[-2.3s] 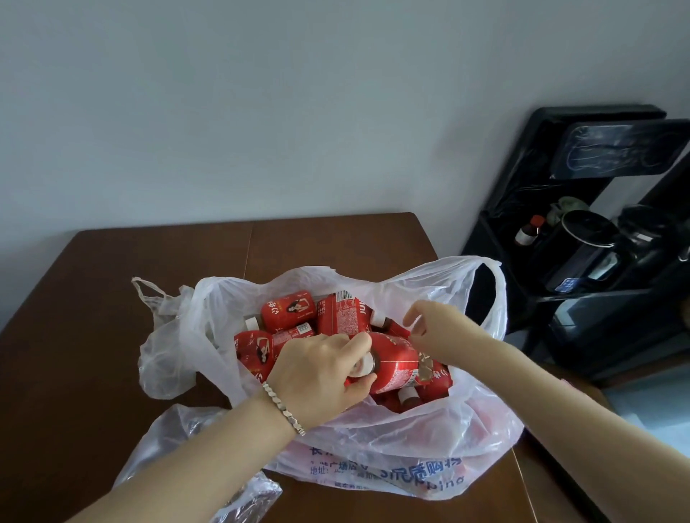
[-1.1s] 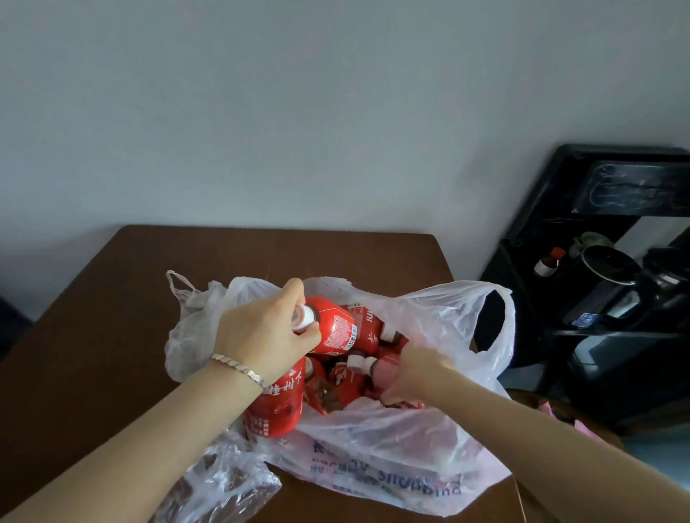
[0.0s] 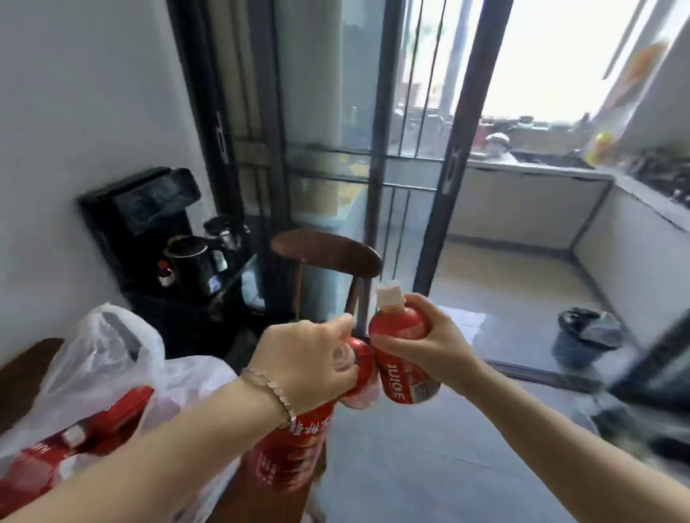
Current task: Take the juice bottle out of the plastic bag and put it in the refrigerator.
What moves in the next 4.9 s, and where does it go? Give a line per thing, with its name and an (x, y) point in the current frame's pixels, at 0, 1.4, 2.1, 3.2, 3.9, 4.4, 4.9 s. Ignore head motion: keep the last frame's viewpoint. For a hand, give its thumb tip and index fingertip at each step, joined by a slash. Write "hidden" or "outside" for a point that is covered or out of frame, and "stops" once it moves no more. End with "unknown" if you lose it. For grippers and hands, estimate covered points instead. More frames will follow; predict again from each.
red juice bottle with white cap: (357, 372) outside hidden hidden hidden hidden hidden
red juice bottle with white cap: (291, 440) outside hidden outside hidden hidden hidden
left hand: (369, 345)/(351, 328) outside unknown

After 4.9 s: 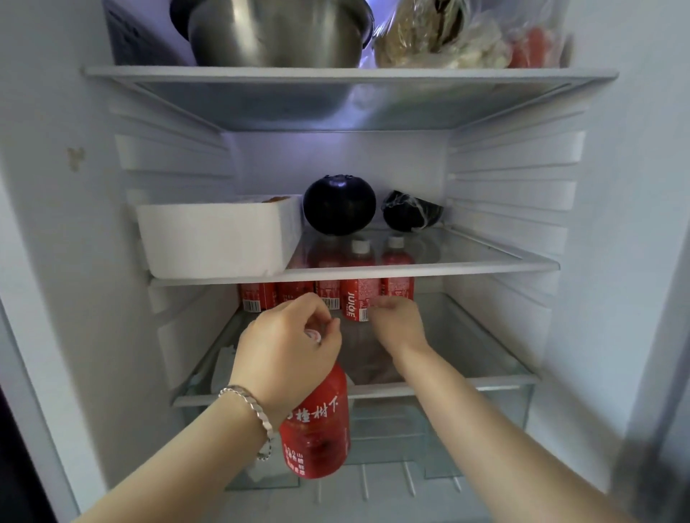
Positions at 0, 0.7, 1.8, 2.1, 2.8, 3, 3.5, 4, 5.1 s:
red juice bottle with white cap: (397, 276) (397, 276) (397, 276) (395, 282) (405, 267) (405, 270) (423, 282) (423, 282) hidden
red juice bottle with white cap: (315, 415) (295, 355) (248, 300) (261, 302) (261, 302) (261, 302) (261, 302) (261, 302) hidden
red juice bottle with white cap: (360, 289) (360, 289) (360, 289) (360, 286) (371, 263) (371, 266) (391, 290) (391, 290) hidden
left hand: (335, 319)/(330, 328) (304, 320)/(287, 310) (287, 338)/(272, 303) (365, 314)/(356, 306) (368, 306)/(362, 310) (370, 309)/(369, 307) (326, 352)/(322, 349) outside unknown
right hand: (369, 313)/(363, 301) (265, 354)/(291, 307) (354, 332)/(349, 337) (386, 311)/(398, 303) (399, 294)/(403, 286) (406, 315)/(405, 297) (375, 333)/(372, 342) outside unknown

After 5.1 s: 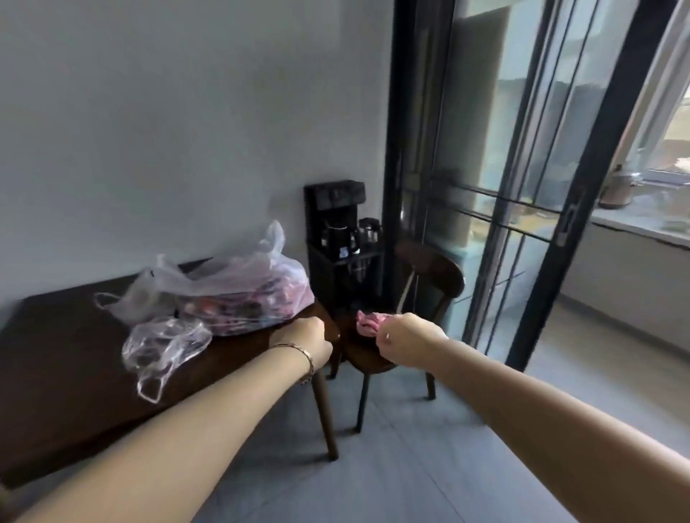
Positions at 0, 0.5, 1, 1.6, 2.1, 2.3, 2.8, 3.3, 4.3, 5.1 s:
red juice bottle with white cap: hidden hidden hidden (197, 288) (198, 286) (200, 273) (198, 253) (184, 254) (178, 257) (222, 239)
red juice bottle with white cap: hidden hidden hidden (203, 295) (213, 272) (223, 251) (222, 237) (210, 239) (199, 241) (257, 232)
red juice bottle with white cap: hidden hidden hidden hidden hidden hidden hidden hidden (222, 250) (273, 230)
white plastic shopping bag with blue print: (239, 291) (239, 291) (229, 287) (239, 307) stops
left hand: (322, 339)/(320, 338) (182, 292)/(184, 298) (191, 263)/(194, 264) (194, 287)/(199, 286) (198, 286)/(198, 284) (202, 271)/(197, 269) (215, 240)/(202, 232) (207, 233)/(194, 239) (203, 235)/(190, 234) (268, 226)/(261, 218)
right hand: (381, 336)/(381, 341) (244, 288)/(245, 295) (227, 251)/(225, 255) (206, 298)/(204, 290) (210, 274)/(212, 268) (221, 258)/(225, 245) (227, 227)/(226, 238) (227, 265)/(233, 269) (215, 245)/(220, 249) (278, 218)/(284, 220)

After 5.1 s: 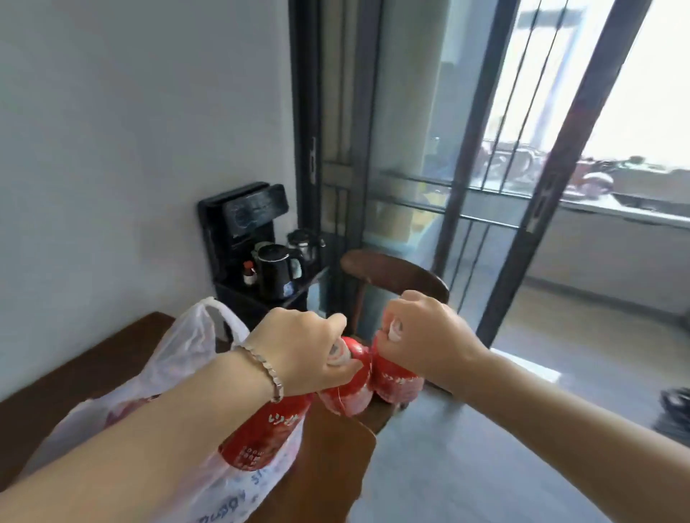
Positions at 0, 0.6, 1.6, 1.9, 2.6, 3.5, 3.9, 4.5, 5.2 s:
red juice bottle with white cap: (264, 426) outside hidden hidden hidden hidden hidden hidden hidden
red juice bottle with white cap: (346, 375) outside hidden hidden hidden hidden hidden hidden hidden
left hand: (370, 354)/(336, 333) outside unknown
right hand: (373, 323)/(379, 322) outside unknown

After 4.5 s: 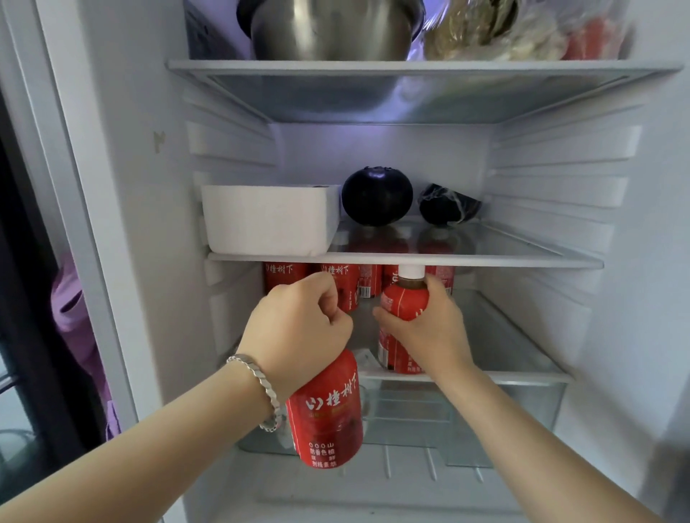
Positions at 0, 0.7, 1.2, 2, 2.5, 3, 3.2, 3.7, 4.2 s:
red juice bottle with white cap: (325, 404) (416, 330) (426, 315) (406, 281) (415, 280) (415, 280) (415, 280) hidden hidden
red juice bottle with white cap: (404, 321) (386, 280) (379, 286) (365, 281) (374, 280) (374, 280) (374, 280) hidden hidden
left hand: (331, 309)/(322, 318) (412, 254)/(393, 255) (399, 294)/(353, 282) (362, 309)/(360, 289) (376, 316)/(375, 296) (246, 403)/(231, 405) outside unknown
right hand: (370, 309)/(406, 273) (378, 355)/(418, 291) (396, 316)/(451, 281) (396, 299)/(424, 284) (399, 320)/(395, 329) (288, 381)/(311, 399) outside unknown

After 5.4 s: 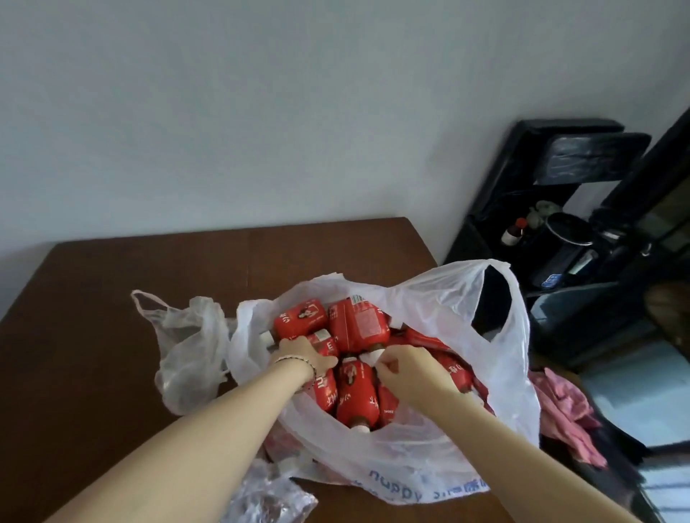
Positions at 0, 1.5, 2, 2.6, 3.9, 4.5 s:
red juice bottle with white cap: (321, 386) (305, 353) (307, 372) (298, 382) (282, 421) (293, 396)
red juice bottle with white cap: (390, 401) (391, 396) (370, 368) (353, 367) (357, 348) (360, 350)
white plastic shopping bag with blue print: (388, 394) (398, 380) stops
left hand: (342, 355)/(314, 345) (338, 347)/(301, 315) (340, 372)/(305, 333) (326, 380)/(299, 342) (314, 431)/(304, 378) (324, 397)/(305, 357)
right hand: (378, 361)/(381, 380) (360, 345)/(377, 351) (353, 387)/(370, 403) (327, 385)/(345, 405) (348, 364)/(359, 377) (349, 371)/(350, 386)

